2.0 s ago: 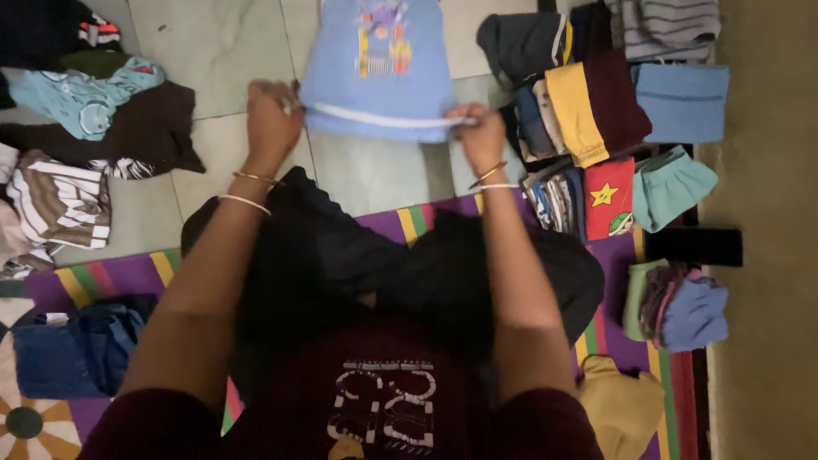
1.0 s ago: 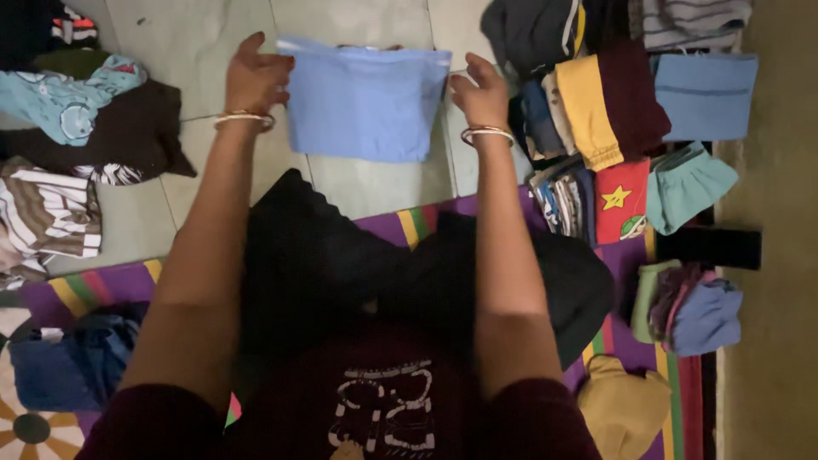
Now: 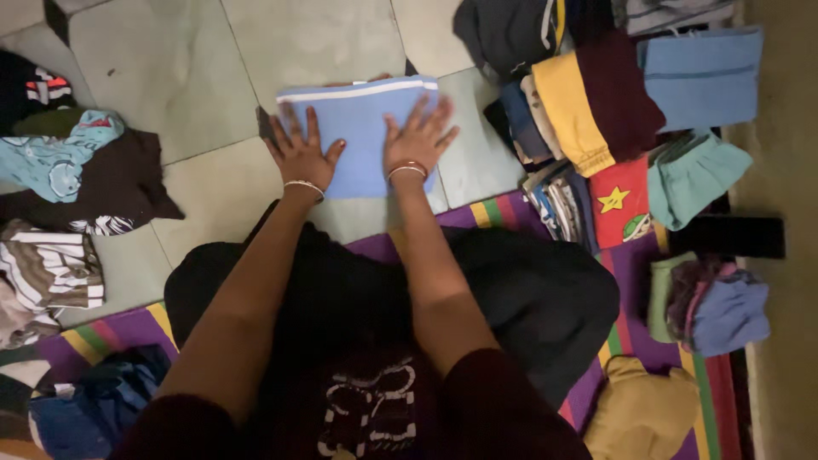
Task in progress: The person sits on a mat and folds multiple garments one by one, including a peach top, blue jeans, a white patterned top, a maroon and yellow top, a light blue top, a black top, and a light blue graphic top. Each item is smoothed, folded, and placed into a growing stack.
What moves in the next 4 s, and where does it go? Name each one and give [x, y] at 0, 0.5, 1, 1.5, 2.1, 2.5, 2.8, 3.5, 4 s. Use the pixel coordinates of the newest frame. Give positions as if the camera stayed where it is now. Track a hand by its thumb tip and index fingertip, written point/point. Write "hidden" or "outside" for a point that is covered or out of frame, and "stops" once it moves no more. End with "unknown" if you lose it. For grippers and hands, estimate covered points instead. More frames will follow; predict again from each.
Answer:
light blue tank top: [358, 138] [360, 165] [408, 136] [393, 145] [388, 151] [380, 148] [406, 137] [417, 138] [414, 163]
left hand: [344, 143]/[307, 110] [321, 163]/[309, 157] [438, 132]/[396, 98] [354, 158]/[361, 130] [363, 154]/[332, 134] [348, 149]/[330, 149] [393, 144]/[386, 120] [400, 168]/[412, 149] [409, 201]/[417, 185]
right hand: [390, 114]/[433, 92] [415, 136]/[430, 130] [455, 104]/[434, 118] [422, 154]/[434, 159] [376, 139]/[385, 109] [424, 118]/[411, 104] [438, 106]/[420, 114] [381, 142]/[382, 123] [405, 141]/[427, 106]

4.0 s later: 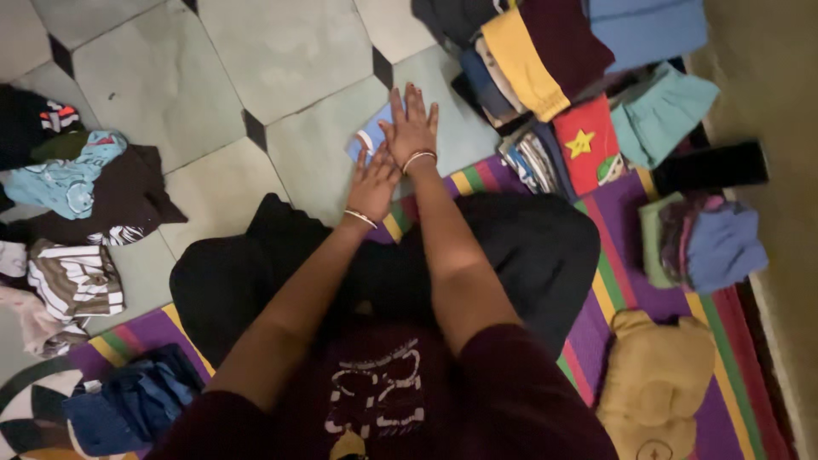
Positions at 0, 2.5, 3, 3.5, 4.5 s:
light blue tank top: [380, 135] hidden hidden outside outside
left hand: [393, 180]/[399, 164] [422, 196]/[385, 155] [419, 185]/[384, 148] [270, 178]/[254, 164] [126, 216]/[122, 215]

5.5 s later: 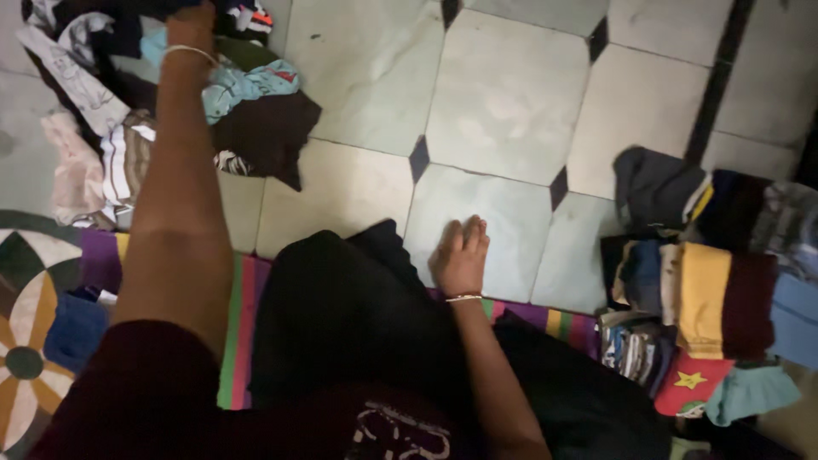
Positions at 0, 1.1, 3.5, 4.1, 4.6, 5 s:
black pants with orange and white stripes: [211, 15] [499, 205] [466, 135] [442, 173] [431, 185] [434, 180]
left hand: [208, 19]/[212, 12] [466, 226]/[469, 221] [382, 71]/[382, 62] [367, 118]/[381, 91] [339, 122]/[349, 119] [351, 137]/[341, 133]
right hand: [440, 249]/[458, 221] [515, 216]/[522, 207] [503, 280]/[521, 248] [545, 190]/[556, 159] [552, 216]/[553, 196] [523, 238]/[525, 230]

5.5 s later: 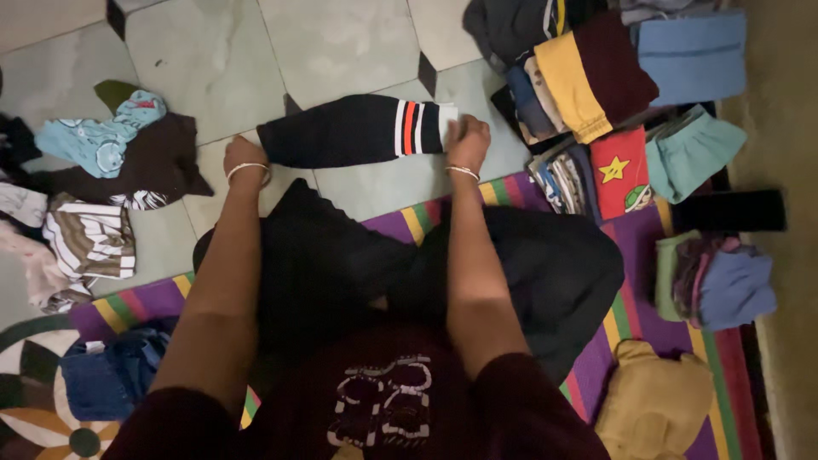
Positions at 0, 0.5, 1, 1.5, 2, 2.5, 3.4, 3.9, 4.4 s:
black pants with orange and white stripes: [354, 130] [351, 128] [352, 134] [363, 135] [352, 131] [381, 126] [400, 125] [497, 53] [598, 65]
left hand: [260, 145]/[245, 144] [276, 140]/[248, 134] [276, 123]/[253, 131] [306, 134]/[279, 122] [303, 127]/[278, 112] [407, 132]/[402, 107] [404, 155]/[405, 118] [391, 169]/[374, 133] [393, 170]/[375, 133]
right hand: [445, 127]/[462, 116] [441, 120]/[454, 111] [435, 129]/[459, 111] [443, 113]/[462, 106] [398, 139]/[393, 130] [417, 122]/[408, 124] [400, 125]/[429, 124] [510, 59]/[543, 52] [621, 64]/[675, 67]

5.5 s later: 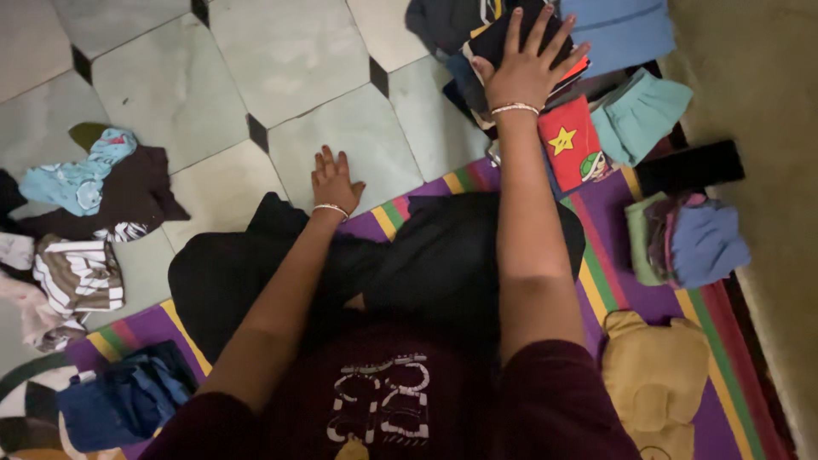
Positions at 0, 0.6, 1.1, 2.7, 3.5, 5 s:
black pants with orange and white stripes: [527, 54] [520, 6] stops
turquoise graphic T-shirt: [74, 174] [74, 174] hidden [61, 109] [373, 103] [390, 124]
dark brown garment with white print: [130, 197] [130, 197] [122, 177] outside [158, 128] [158, 128]
left hand: [362, 185]/[339, 151] [232, 149]/[219, 142] [109, 186]/[108, 189] [25, 54]/[24, 53] [324, 167]/[319, 135] [358, 152]/[360, 96]
right hand: [473, 60]/[520, 4] [342, 140]/[339, 88] [341, 155]/[331, 113] [304, 147]/[295, 122] [320, 147]/[312, 142] [408, 88]/[376, 86]

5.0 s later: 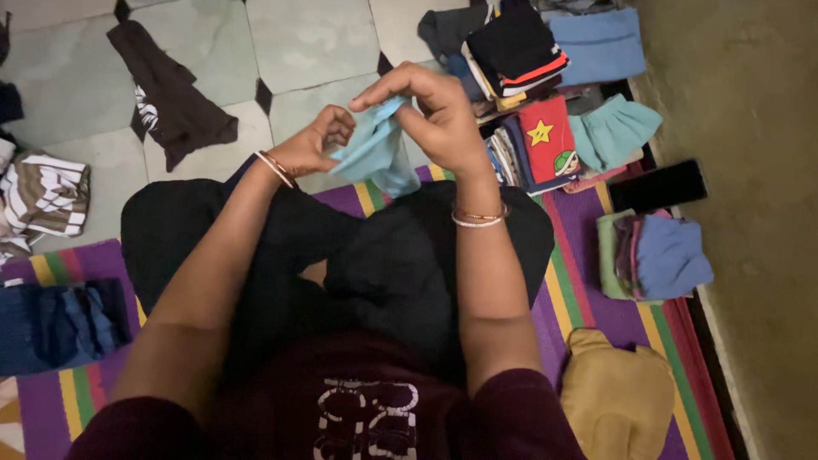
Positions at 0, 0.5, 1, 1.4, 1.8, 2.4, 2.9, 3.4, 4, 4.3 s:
turquoise graphic T-shirt: [378, 147] [377, 155] [386, 103] [349, 83] [330, 100] [332, 71] [361, 125] [371, 126] [373, 116] [310, 109]
left hand: [344, 171]/[355, 122] [356, 154]/[359, 126] [274, 83]/[257, 69] [223, 67]/[213, 65] [169, 50]/[188, 43] [225, 78]/[227, 76] [304, 181]/[305, 176] [299, 157]/[295, 136] [277, 81]/[275, 68] [225, 141]/[216, 147]
right hand: [399, 113]/[371, 104] [394, 115]/[382, 93] [456, 68]/[451, 39] [456, 71]/[455, 53] [440, 52]/[427, 43] [430, 93]/[423, 75] [423, 172]/[423, 172] [443, 131]/[448, 128] [379, 160]/[398, 126] [371, 98]/[371, 77]

